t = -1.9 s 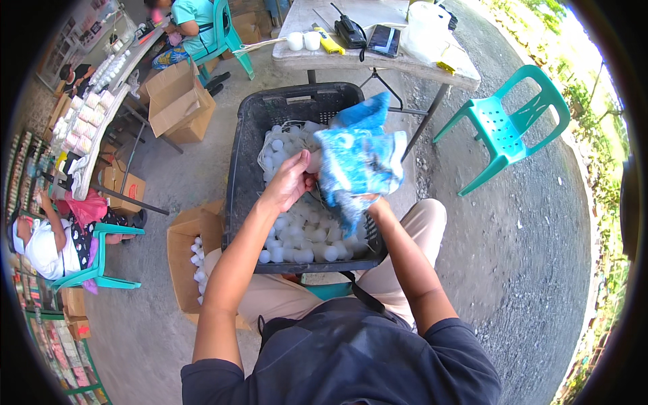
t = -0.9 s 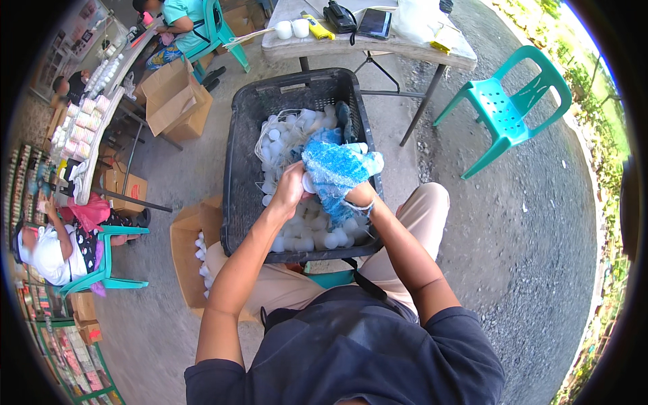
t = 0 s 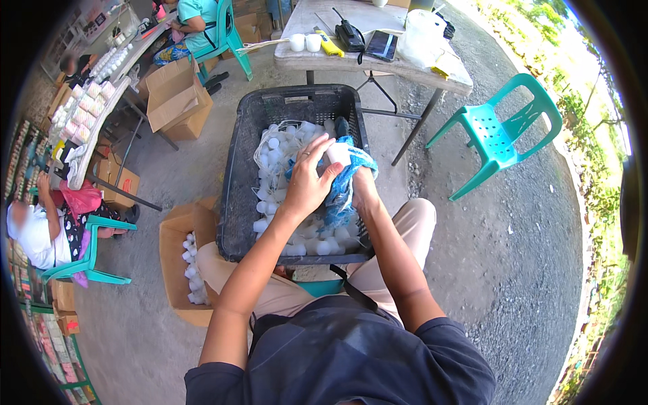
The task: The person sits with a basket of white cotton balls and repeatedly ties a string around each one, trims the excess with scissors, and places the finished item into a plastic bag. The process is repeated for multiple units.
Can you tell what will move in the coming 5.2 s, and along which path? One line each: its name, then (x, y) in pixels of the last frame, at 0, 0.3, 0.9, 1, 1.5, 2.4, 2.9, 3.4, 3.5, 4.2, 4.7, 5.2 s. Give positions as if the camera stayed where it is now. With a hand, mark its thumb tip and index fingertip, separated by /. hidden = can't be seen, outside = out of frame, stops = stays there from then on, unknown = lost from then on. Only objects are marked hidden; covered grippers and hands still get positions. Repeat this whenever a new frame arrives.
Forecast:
small white candle: (338, 154) (338, 158) (331, 151) (324, 144) (274, 148) (273, 165) (274, 204) (275, 207) (278, 210) (281, 195) (272, 201) (271, 210)
blue towel: (347, 177) (350, 180) (345, 173) (347, 169) (338, 155) stops
yellow utility knife: (329, 45) (329, 45) (329, 45) (329, 45) (329, 45) (325, 184) (314, 200) (319, 203) (323, 198) (329, 190) (317, 214) (315, 212)
left hand: (345, 165)/(335, 137) (344, 171)/(343, 135) (340, 162)/(341, 136) (336, 155)/(334, 129) (275, 153)/(273, 139) (255, 153)/(275, 155) (270, 176)/(279, 193) (273, 177)/(281, 200) (275, 178)/(283, 201) (264, 183)/(284, 184) (254, 182)/(268, 191) (261, 188)/(271, 203)
right hand: (345, 152)/(336, 147) (346, 158)/(336, 153) (337, 147)/(328, 142) (341, 137)/(333, 134) (359, 80)/(356, 77) (319, 175)/(319, 163) (302, 210)/(314, 194) (310, 215)/(319, 198) (312, 214)/(321, 197) (317, 199)/(325, 183) (305, 220)/(301, 207) (304, 220)/(300, 209)

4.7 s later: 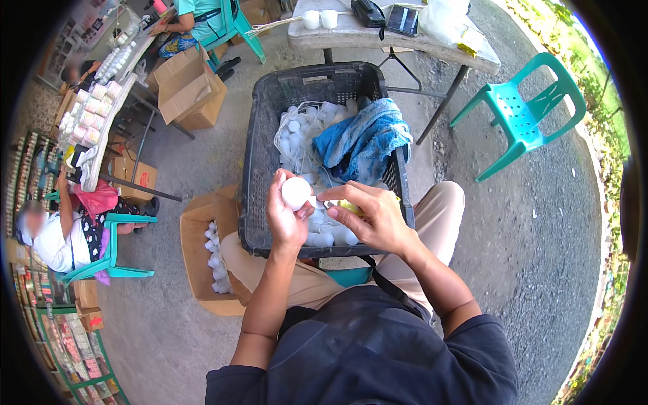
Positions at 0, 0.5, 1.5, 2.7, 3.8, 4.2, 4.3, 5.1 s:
small white candle: (296, 192) (295, 202) (301, 217) (286, 178) (268, 200) (269, 197) (274, 197) (305, 197)
yellow utility knife: (346, 207) (343, 205) (323, 191) (326, 178) (329, 24) (348, 24) stops
left hand: (275, 173)/(291, 181) (283, 179)/(295, 194) (275, 178)/(309, 208) (304, 190)/(278, 171) (262, 176)/(266, 183) (260, 174)/(265, 172) (269, 174)/(274, 171) (298, 186)/(312, 176)
right hand: (333, 212)/(328, 198) (332, 213)/(327, 201) (323, 201)/(316, 189) (321, 189)/(331, 174) (324, 44)/(319, 40) (349, 200)/(335, 196) (347, 192)/(332, 183) (343, 188)/(342, 185)

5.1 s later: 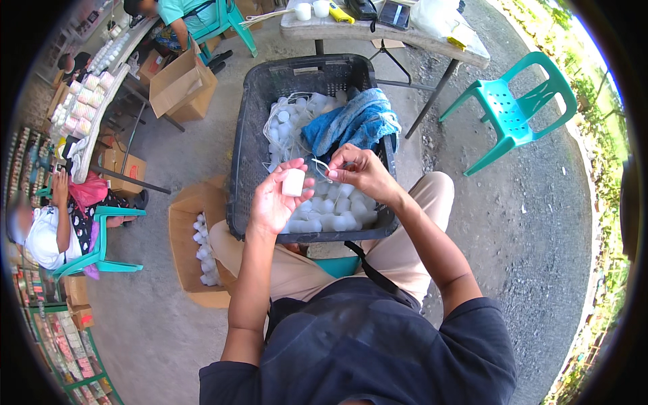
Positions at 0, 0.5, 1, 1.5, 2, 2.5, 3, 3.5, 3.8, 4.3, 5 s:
small white candle: (293, 182) (281, 186) (285, 191) (288, 194) (288, 196) (288, 189) (290, 185) (300, 198) stops
white wick string: (321, 166) (304, 177) (305, 185) (304, 180) (304, 184) (306, 195) (311, 189) (297, 180) (300, 163) (310, 178) (317, 182)
left hand: (286, 171)/(300, 161) (300, 179)/(298, 177) (304, 203)/(289, 164) (308, 205)/(290, 164) (310, 210)/(288, 169) (301, 201)/(283, 173) (299, 195)/(279, 170) (305, 196)/(305, 172) (288, 176)/(293, 173) (306, 176)/(310, 176) (315, 183)/(314, 184)
right hand: (331, 173)/(329, 170) (314, 182)/(316, 180) (316, 178)/(319, 172) (313, 178)/(315, 170) (311, 186)/(313, 181) (313, 195)/(309, 184) (318, 195)/(321, 186) (314, 176)/(298, 169) (315, 163)/(321, 159) (319, 189)/(320, 182) (327, 183)/(330, 178)

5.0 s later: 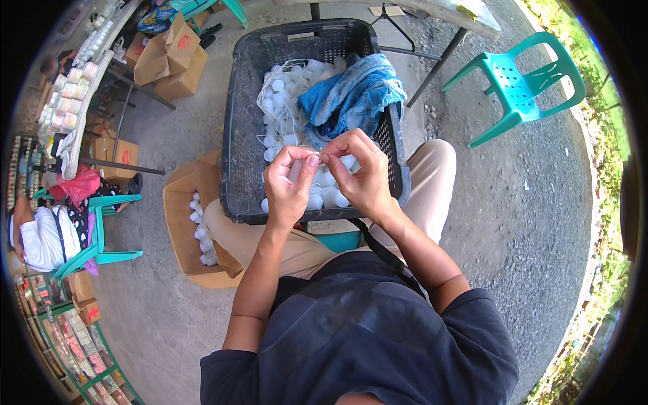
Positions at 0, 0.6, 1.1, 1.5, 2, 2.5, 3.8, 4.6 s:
small white candle: (296, 171) (291, 174) (305, 183) (281, 136) (222, 128) (264, 149) (300, 160) (298, 158)
white wick string: (317, 155) (315, 158) (303, 159) (262, 127) hidden hidden hidden hidden
blue-handled scissors: hidden hidden hidden hidden (321, 134) (324, 133) (372, 118) (340, 136)
left hand: (315, 157)/(313, 157) (315, 159)/(307, 157) (305, 156)/(302, 155) (263, 136)/(258, 114) (221, 132)/(234, 115) (268, 156)/(262, 139) (306, 167)/(308, 152) (293, 166)/(301, 148)
right hand: (328, 156)/(331, 151) (317, 160)/(319, 158) (316, 164)/(318, 158) (289, 154)/(299, 148) (315, 113)/(310, 107) (323, 126)/(322, 119) (344, 152)/(339, 105) (338, 158)/(330, 116)

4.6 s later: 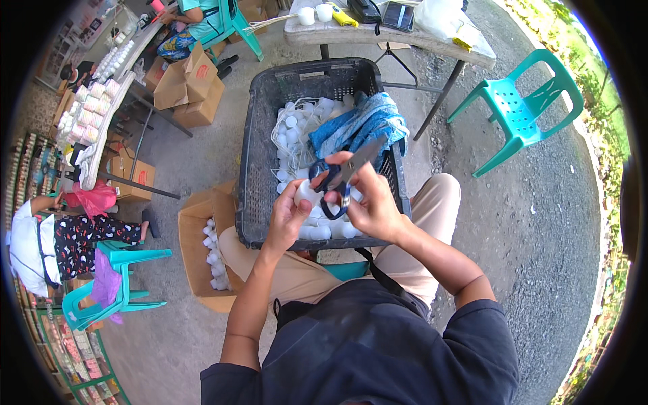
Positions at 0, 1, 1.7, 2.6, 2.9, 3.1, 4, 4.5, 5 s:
small white candle: (307, 193) (189, 203) hidden hidden hidden hidden hidden hidden hidden
blue towel: (362, 126) (362, 126) (343, 148) (376, 138) (376, 132) (362, 133) (358, 152) (373, 136) (374, 154)
blue-handled scissors: (344, 174) (330, 127) hidden hidden hidden hidden hidden hidden hidden
small white candle: hidden hidden hidden (354, 197) (338, 158) (338, 148) hidden hidden (342, 139)
left hand: (302, 200)/(310, 184) (192, 204)/(189, 195) (194, 220)/(192, 216) (353, 206)/(341, 195) (332, 160)/(338, 156) (330, 141)/(342, 146) (339, 149)/(340, 137) (351, 154)/(346, 132) (352, 152)/(341, 123)
right hand: (343, 194)/(334, 157) (326, 138)/(338, 123) (365, 103)/(363, 97) (407, 129)/(395, 125) (403, 113)/(390, 111) (362, 131)/(355, 126) (350, 134)/(351, 132) (354, 132)/(351, 120) (358, 132)/(347, 128)

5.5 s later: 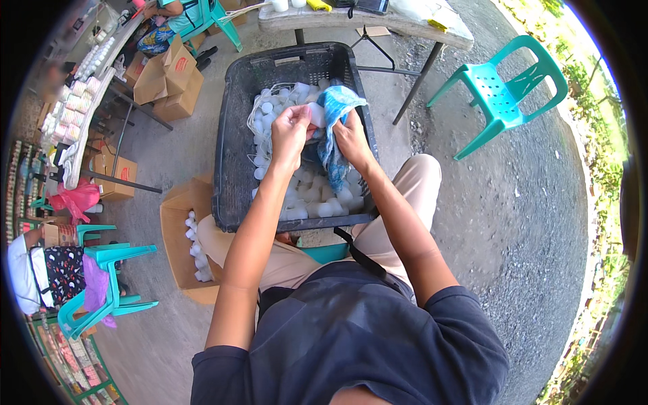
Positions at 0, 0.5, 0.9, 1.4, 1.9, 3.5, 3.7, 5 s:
blue towel: (336, 127) (351, 115) (313, 114) stops
small white candle: (315, 115) (239, 124) (255, 134) (268, 167) (235, 158) hidden hidden (281, 130)
white wick string: hidden hidden hidden (290, 139) (300, 104) (284, 151) (289, 143) (298, 125)
left hand: (310, 107)/(314, 107) (226, 119)/(235, 110) (249, 133)/(249, 124) (274, 140)/(279, 148) (251, 141)/(255, 152) (285, 130)/(283, 135) (285, 124)/(284, 126) (295, 139)/(283, 118)
right hand: (325, 116)/(328, 100) (426, 74)/(429, 60) (291, 185)/(286, 183) (281, 122)/(273, 121) (367, 83)/(348, 76) (292, 134)/(293, 131) (295, 125)/(295, 122) (301, 128)/(301, 124)

